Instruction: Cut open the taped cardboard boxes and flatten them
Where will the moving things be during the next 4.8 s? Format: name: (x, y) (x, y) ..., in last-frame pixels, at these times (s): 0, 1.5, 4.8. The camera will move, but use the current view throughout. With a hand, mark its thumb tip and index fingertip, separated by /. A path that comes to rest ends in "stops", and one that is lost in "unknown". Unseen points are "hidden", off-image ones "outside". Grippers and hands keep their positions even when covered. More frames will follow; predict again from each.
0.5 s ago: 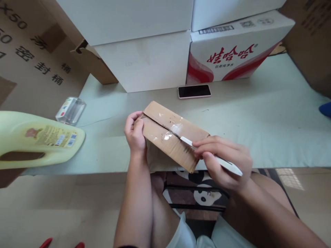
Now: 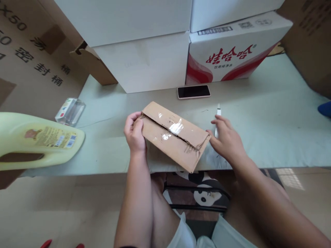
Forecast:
small brown taped cardboard box: (173, 136) (170, 141) (156, 155)
left hand: (141, 120)/(140, 115) (131, 122)/(142, 121) unknown
right hand: (208, 130)/(209, 123) (203, 141)/(189, 138) (198, 156)/(184, 139)

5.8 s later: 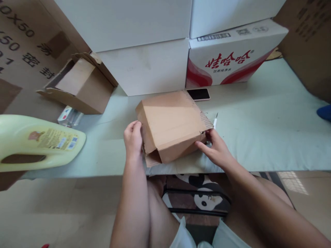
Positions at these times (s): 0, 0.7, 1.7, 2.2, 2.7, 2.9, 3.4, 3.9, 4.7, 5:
left hand: (139, 122)/(142, 123) (136, 122)/(133, 134) stops
right hand: (195, 141)/(199, 133) (195, 141)/(201, 139) (194, 142)/(200, 142) (193, 143)/(200, 145) stops

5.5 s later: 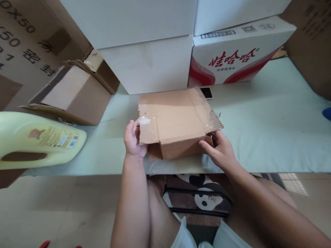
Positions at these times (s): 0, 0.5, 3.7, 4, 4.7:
small brown taped cardboard box: (178, 123) (180, 121) outside outside hidden
left hand: (134, 118)/(147, 120) (134, 119)/(152, 122) (122, 123)/(132, 123) (122, 121)/(131, 122) (91, 137)/(95, 139)
right hand: (199, 141)/(203, 137) (202, 138)/(206, 133) outside (321, 77)/(326, 76) (148, 113)/(144, 110)

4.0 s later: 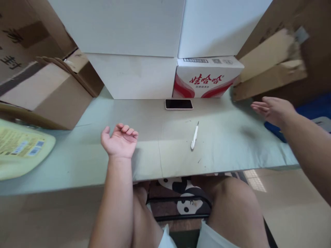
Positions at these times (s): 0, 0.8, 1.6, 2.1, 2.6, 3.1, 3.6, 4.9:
brown cardboard box with notched flaps: (46, 97) (46, 97) (77, 118) (155, 139) (167, 139) (164, 137) (163, 139) (165, 125)
left hand: (106, 126)/(117, 128) (66, 143)/(72, 145) (25, 172)/(40, 172) (93, 128)/(108, 119) (132, 124)/(140, 121) (126, 128)/(127, 132) (136, 126)/(135, 118) (134, 123)/(146, 131)
right hand: (259, 101)/(262, 101) (134, 120)/(130, 117) (89, 130)/(87, 136) (180, 152)/(175, 142) (191, 153)/(187, 139) (191, 148)/(183, 142) (187, 151)/(183, 138) (182, 161)/(183, 137)

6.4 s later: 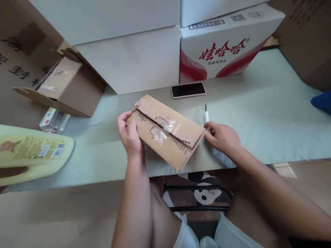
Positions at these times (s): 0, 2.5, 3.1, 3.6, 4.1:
brown cardboard box with notched flaps: (165, 133) (171, 132) (180, 119) stops
right hand: (206, 131)/(204, 131) (201, 149)/(186, 133) (193, 148)/(191, 130) (194, 144)/(191, 128) (195, 145)/(193, 128)

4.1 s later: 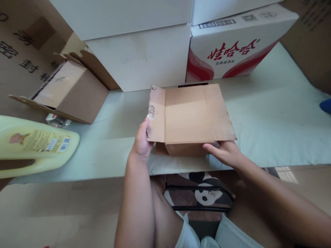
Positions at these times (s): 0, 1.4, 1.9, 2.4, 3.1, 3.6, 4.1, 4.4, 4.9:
left hand: (147, 116)/(159, 117) (152, 118)/(158, 122) (153, 119)/(158, 123) (153, 119)/(158, 123) (153, 119)/(157, 124) (155, 119)/(157, 124) (156, 121)/(157, 122) stops
right hand: (201, 144)/(199, 128) (201, 144)/(198, 128) (201, 144)/(197, 127) (200, 144)/(197, 129) (201, 143)/(199, 130) (210, 128)/(214, 123) (211, 127)/(212, 124) stops

